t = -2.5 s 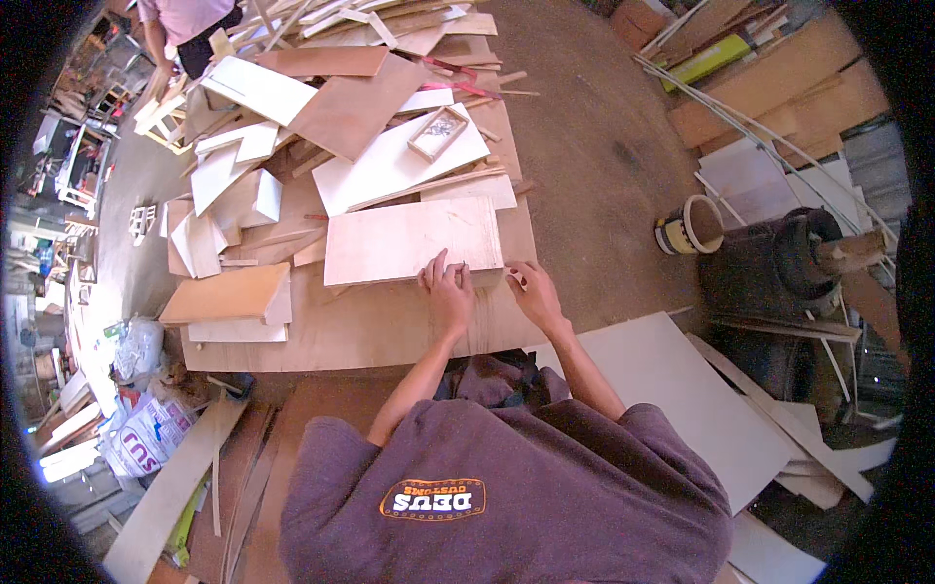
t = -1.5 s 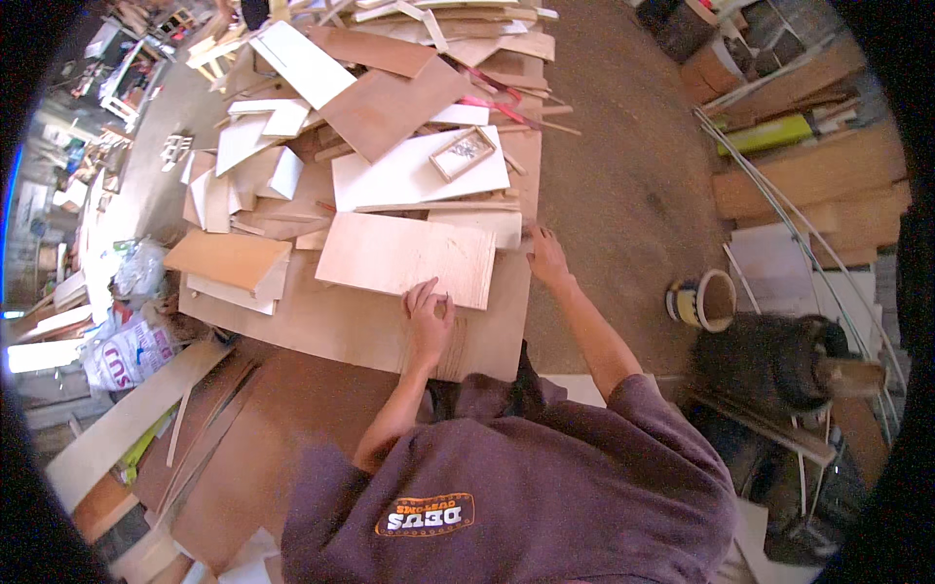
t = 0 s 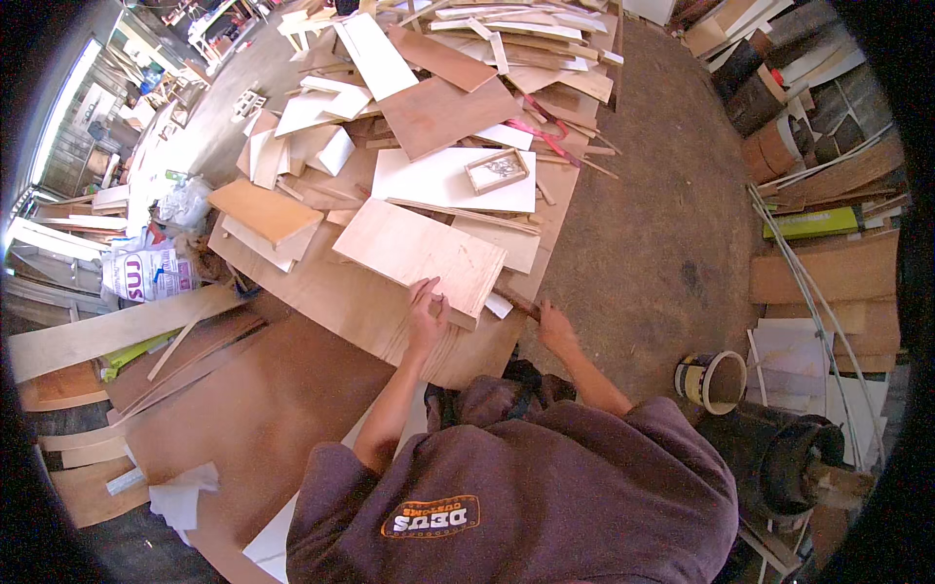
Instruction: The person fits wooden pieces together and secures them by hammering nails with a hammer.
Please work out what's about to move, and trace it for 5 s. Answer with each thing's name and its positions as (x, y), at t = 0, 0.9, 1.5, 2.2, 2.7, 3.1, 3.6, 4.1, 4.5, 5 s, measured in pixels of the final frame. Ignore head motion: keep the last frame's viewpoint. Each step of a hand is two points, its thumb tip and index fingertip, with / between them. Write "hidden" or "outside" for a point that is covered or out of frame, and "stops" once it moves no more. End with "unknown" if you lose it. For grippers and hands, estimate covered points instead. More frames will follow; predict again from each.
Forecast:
wooden-handled hammer: (529, 308) (556, 301) (498, 289) (488, 294) (485, 288) (485, 287) (477, 298) (483, 287) (482, 288) (480, 296)
right hand: (541, 326)/(543, 304) (559, 310)/(564, 295) (494, 298)/(504, 290) (487, 301)/(492, 283) (482, 294)/(492, 281) (479, 296)/(490, 279) (472, 303)/(479, 292) (475, 295)/(486, 278) stops

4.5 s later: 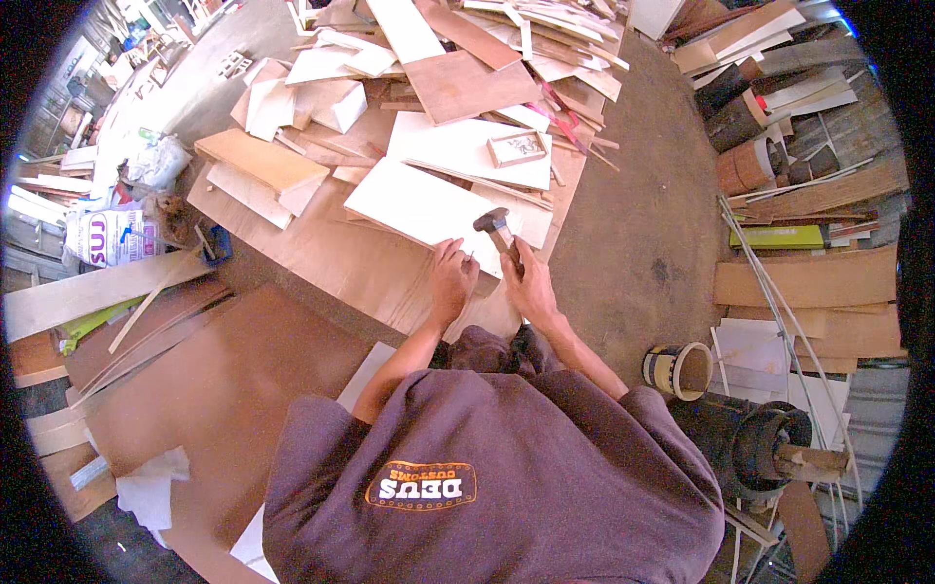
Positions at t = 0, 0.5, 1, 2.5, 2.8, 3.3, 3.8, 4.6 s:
wooden-handled hammer: (510, 251) (505, 259) (513, 248) (514, 236) (509, 239) (515, 239) (514, 254) (522, 278)
left hand: (473, 260)/(467, 258) (473, 262)/(465, 253) (483, 269)/(470, 248) (474, 256)/(470, 252) (473, 256)/(469, 253) (475, 251)/(469, 243) (463, 275)/(466, 237) (458, 283)/(489, 227)
right hand: (503, 260)/(511, 245) (501, 262)/(507, 247) (503, 255)/(512, 241) (509, 237)/(515, 223) (502, 244)/(510, 227) (508, 242)/(518, 225) (506, 253)/(514, 238) (503, 252)/(521, 246)

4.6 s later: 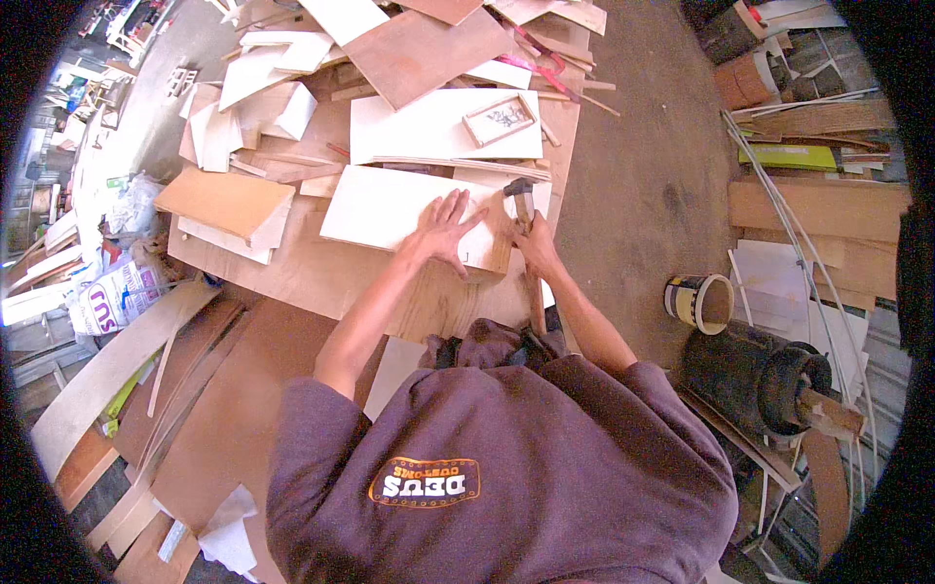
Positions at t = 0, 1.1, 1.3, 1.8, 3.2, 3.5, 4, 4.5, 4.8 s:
pale rectangular plywood panel: (416, 216) (409, 230) (414, 226) (414, 223) (409, 240) (409, 238) (410, 236) (410, 244) (406, 245)
wooden-handled hammer: (530, 255) (525, 240) (530, 239) (529, 249) (523, 257) (519, 260) (520, 261) (522, 268) (522, 285)
left hand: (462, 278)/(486, 209) (467, 272)/(478, 229) (471, 270)/(483, 236) (471, 267)/(477, 237) (464, 282)/(461, 261) (441, 272)/(402, 264) (442, 267)/(426, 252) (444, 275)/(434, 263) (441, 276)/(434, 265)
right hand: (505, 231)/(524, 220) (500, 217)/(507, 196) (503, 217)/(511, 198) (499, 236)/(512, 214) (503, 259)/(521, 228) (504, 264)/(521, 234) (505, 265)/(519, 238) (509, 275)/(520, 254) (502, 283)/(511, 263)

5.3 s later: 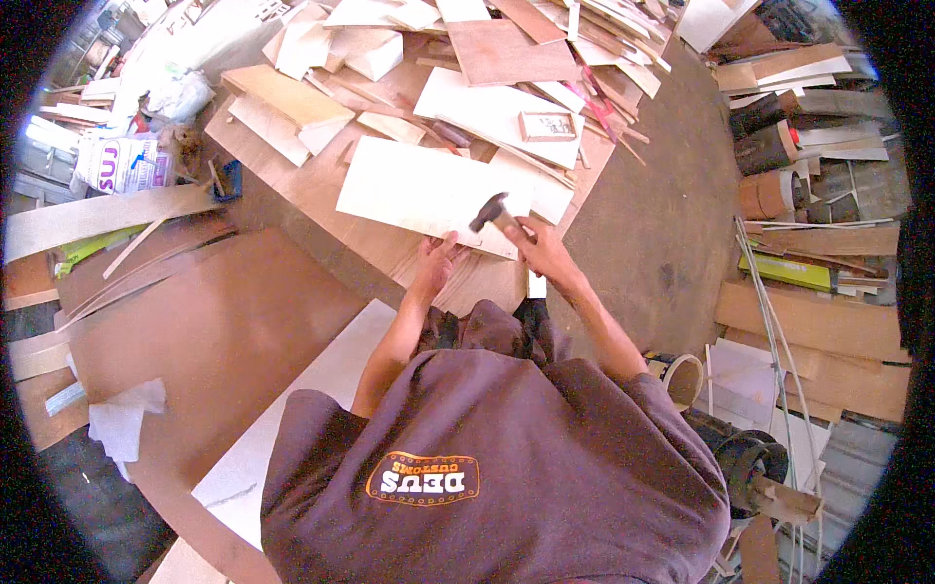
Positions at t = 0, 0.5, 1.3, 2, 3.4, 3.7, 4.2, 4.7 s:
wooden-handled hammer: (526, 242) (530, 243) (535, 273) (551, 249) (558, 217) (548, 226) stops
right hand: (508, 230)/(515, 224) (510, 230)/(514, 217) (512, 264)/(510, 235) (533, 215)/(534, 207) (551, 209)/(569, 192) (544, 215)/(559, 195) (485, 252)/(486, 236) (483, 239)/(487, 235)

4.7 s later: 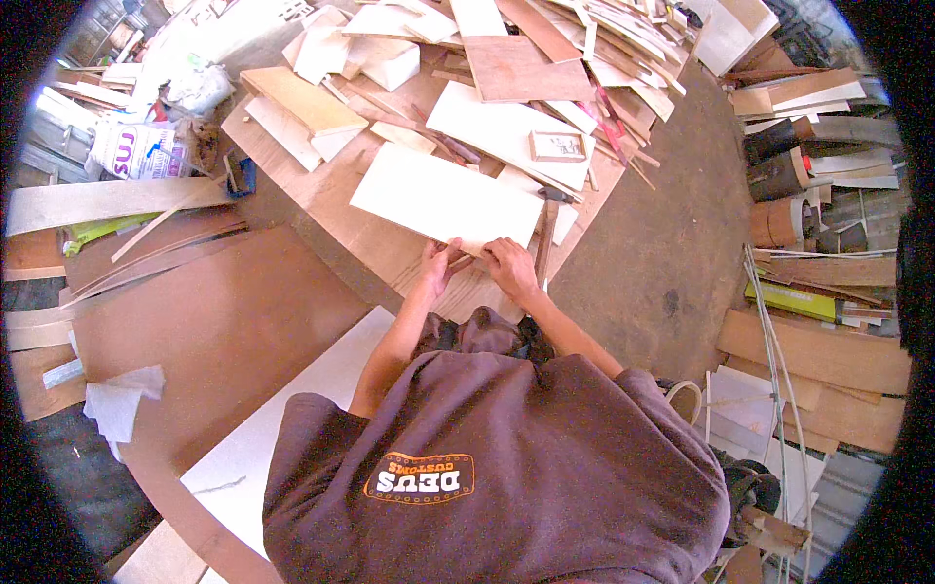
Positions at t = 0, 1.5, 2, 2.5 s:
left hand: (459, 240)/(451, 234) (476, 260)/(458, 238) (480, 259)/(472, 242) (470, 258)/(469, 241)

